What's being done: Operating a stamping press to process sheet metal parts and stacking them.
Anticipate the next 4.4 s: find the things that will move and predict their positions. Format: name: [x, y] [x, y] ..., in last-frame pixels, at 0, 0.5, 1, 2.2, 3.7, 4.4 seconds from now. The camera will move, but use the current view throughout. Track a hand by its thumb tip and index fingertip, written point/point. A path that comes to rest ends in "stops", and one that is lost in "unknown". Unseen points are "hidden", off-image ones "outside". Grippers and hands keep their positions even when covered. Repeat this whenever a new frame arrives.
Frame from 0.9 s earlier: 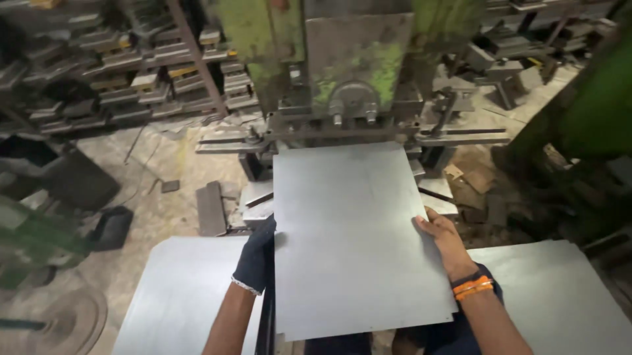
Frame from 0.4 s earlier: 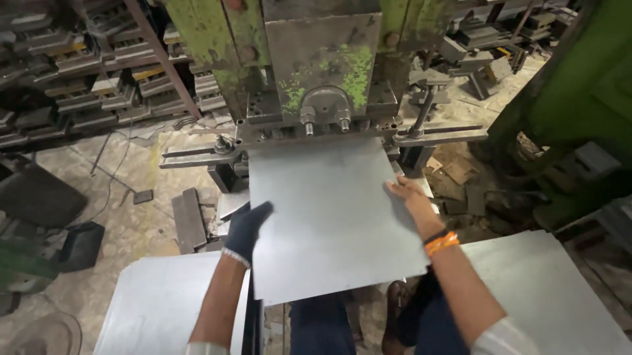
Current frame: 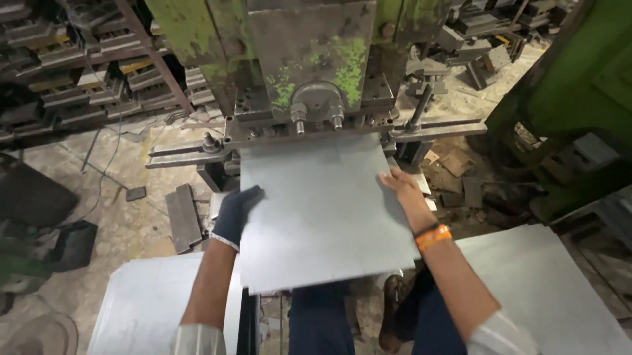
grey metal sheet: [322, 207] [326, 198] [328, 200] [331, 286] [334, 268] [334, 268]
grey metal sheet: [158, 316] [158, 316] [158, 316] [158, 316] outside [323, 237]
left hand: [253, 194]/[254, 191] [271, 182]/[258, 188] [263, 183]/[261, 184] [270, 270]/[272, 277] [50, 317]/[45, 343] [261, 250]/[265, 245]
right hand: [379, 176]/[382, 174] [377, 165]/[377, 161] [383, 168]/[386, 169] [388, 267]/[388, 260] [210, 337]/[208, 305] [388, 222]/[384, 212]

